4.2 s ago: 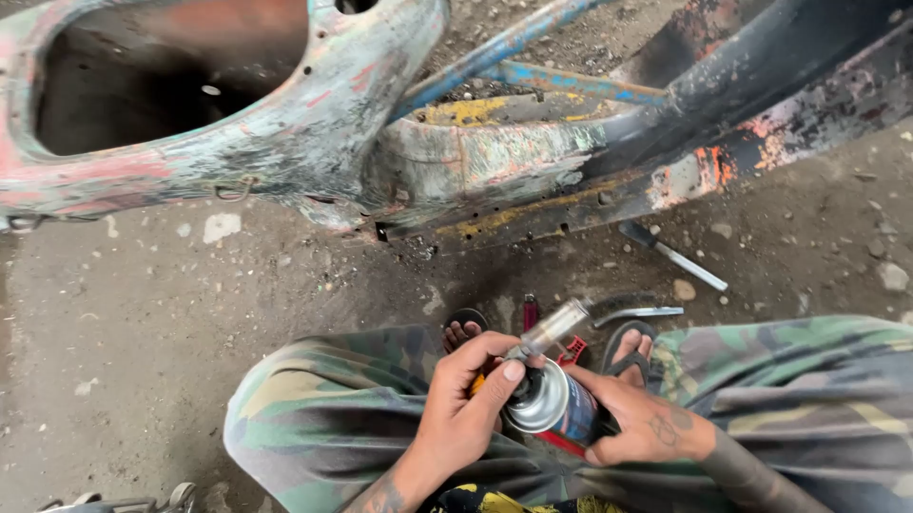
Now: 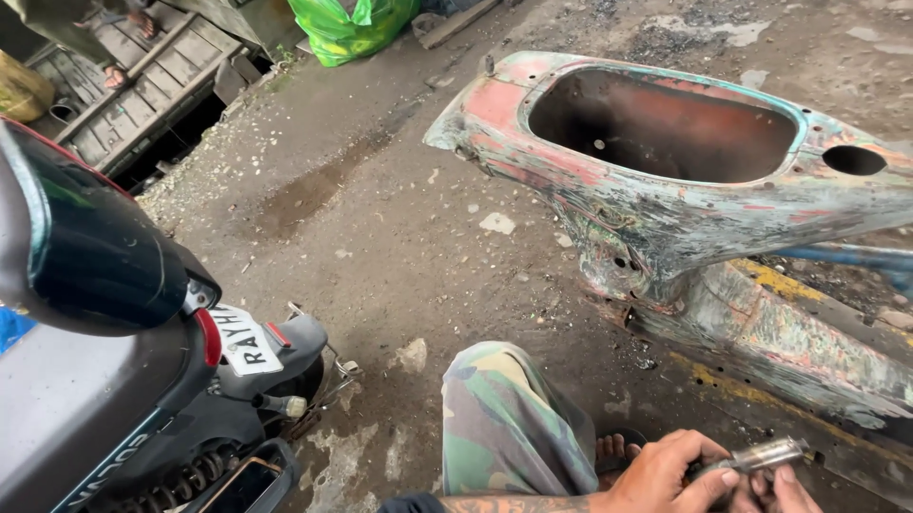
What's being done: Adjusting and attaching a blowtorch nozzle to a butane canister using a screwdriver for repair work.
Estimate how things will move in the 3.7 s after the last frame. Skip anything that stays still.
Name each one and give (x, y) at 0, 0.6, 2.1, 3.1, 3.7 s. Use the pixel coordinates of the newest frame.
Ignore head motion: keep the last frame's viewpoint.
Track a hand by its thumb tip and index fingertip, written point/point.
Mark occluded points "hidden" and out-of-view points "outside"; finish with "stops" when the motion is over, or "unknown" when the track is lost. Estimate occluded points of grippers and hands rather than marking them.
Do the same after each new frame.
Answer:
butane canister with metal blowtorch head: (735, 477) (709, 439) (686, 457) (702, 475) (693, 467)
left hand: (726, 474)/(723, 456) (695, 438)/(696, 428) (621, 400)/(632, 385) (683, 474)/(686, 445) (689, 469)/(692, 442)
right hand: (777, 468)/(759, 489) (743, 433)/(721, 444) outside (705, 493)/(683, 460) (709, 485)/(689, 448)

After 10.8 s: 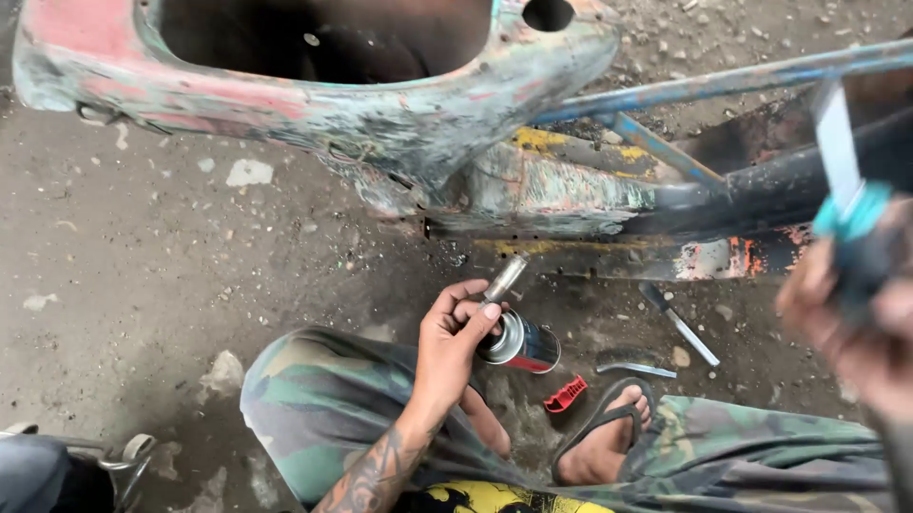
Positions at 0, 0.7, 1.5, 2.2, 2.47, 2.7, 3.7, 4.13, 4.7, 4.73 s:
butane canister with metal blowtorch head: (509, 339) (640, 424) (619, 418) (602, 416) (591, 407) (592, 405) (589, 403) stops
teal and black screwdriver: (852, 211) (670, 446) (652, 451) (668, 446) (652, 438) (656, 443) (654, 451) (656, 447) stops
left hand: (494, 307)/(489, 287) (595, 386)/(600, 370) (578, 393)/(583, 378) (574, 391)/(577, 378) (565, 386)/(566, 364) (565, 389)/(563, 361) (567, 405)/(562, 374) (566, 406)/(560, 380) (566, 401)/(559, 372) (566, 401)/(559, 371)
right hand: (857, 259)/(828, 271) (701, 483)/(677, 445) (691, 481)/(649, 469) (683, 470)/(708, 434) (674, 475)/(681, 440) (666, 472)/(691, 443) (664, 475)/(678, 444) (672, 471)/(679, 433) (659, 457)/(665, 433) (658, 455)/(663, 431)

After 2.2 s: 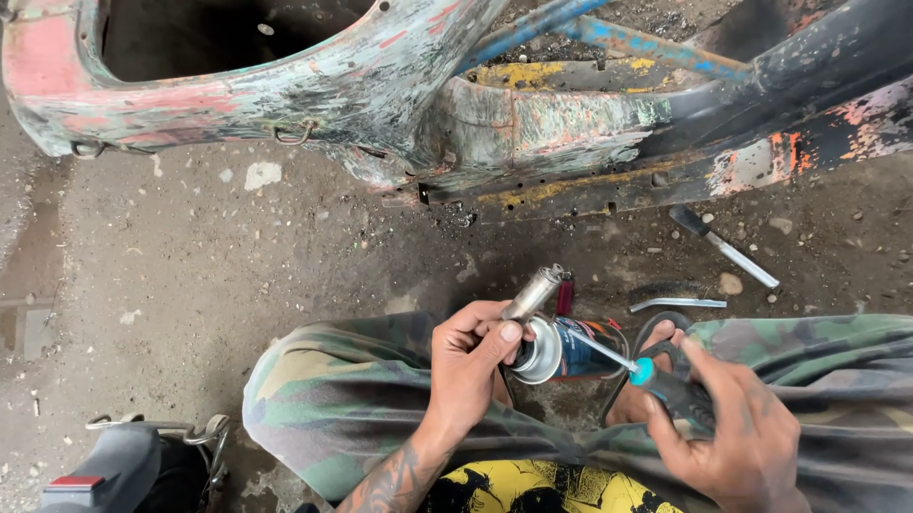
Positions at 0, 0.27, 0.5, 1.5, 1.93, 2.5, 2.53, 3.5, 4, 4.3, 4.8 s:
teal and black screwdriver: (642, 372) (632, 367) (634, 371) (634, 379) (637, 375) (635, 371) (634, 370) (625, 376) (627, 379) (625, 380) (616, 388)
right hand: (661, 395)/(683, 355) (656, 402)/(663, 365) (648, 400)/(671, 366) (646, 403)/(660, 369) (655, 398)/(661, 357) (636, 385)/(642, 360) (635, 383)/(640, 358) (623, 397)/(654, 368) (625, 394)/(651, 373) (619, 397)/(644, 371) (633, 400)/(615, 397)

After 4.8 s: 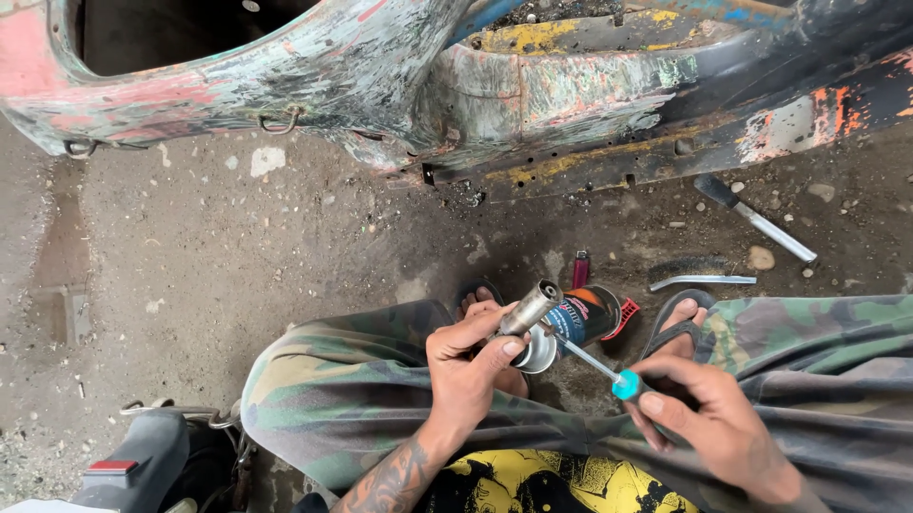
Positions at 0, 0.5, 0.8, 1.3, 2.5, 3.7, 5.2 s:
butane canister with metal blowtorch head: (548, 331) (543, 325) (542, 322) (546, 325) (542, 328) (532, 320) (532, 319)
left hand: (521, 339)/(517, 308) (517, 337)/(512, 304) (517, 336)/(511, 307) (521, 336)/(519, 312) (516, 349)/(520, 330) (505, 328)/(508, 303) (511, 340)/(507, 308)
right hand: (644, 399)/(625, 393) (637, 397)/(647, 373) (643, 396)/(637, 382) (651, 394)/(640, 385) (646, 411)/(652, 382) (633, 401)/(651, 372) (625, 407)/(644, 382)

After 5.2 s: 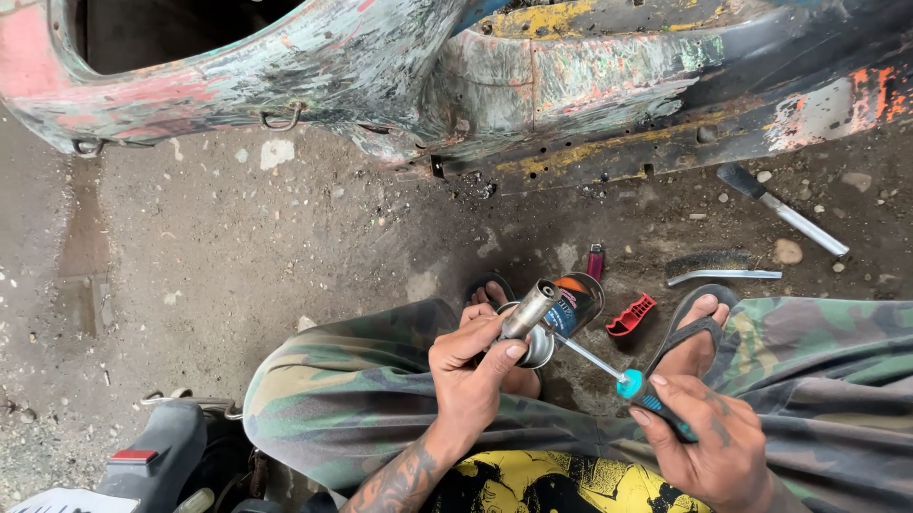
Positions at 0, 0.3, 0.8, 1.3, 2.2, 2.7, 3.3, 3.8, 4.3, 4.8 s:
butane canister with metal blowtorch head: (544, 323) (547, 325) (547, 325) (539, 314) (531, 350) (535, 349) (517, 357) (525, 370) (513, 356) (499, 348)
teal and black screwdriver: (631, 383) (631, 387) (630, 388) (628, 380) (667, 353) (671, 350) (649, 306) hidden hidden hidden
left hand: (521, 346)/(517, 312) (522, 347)/(522, 319) (523, 344)/(521, 316) (513, 331)/(513, 304) (514, 375)/(504, 342) (526, 375)/(520, 343) (509, 372)/(508, 343) (514, 371)/(516, 339) (506, 359)/(504, 328) (517, 382)/(508, 345)
right hand: (641, 414)/(661, 388) (645, 417)/(657, 388) (649, 418)/(647, 394) (654, 408)/(648, 392) (684, 388)/(658, 364) (685, 380)/(660, 359) (649, 322)/(660, 307) (589, 337)/(596, 332) (617, 339)/(598, 337) (561, 366)/(557, 354)

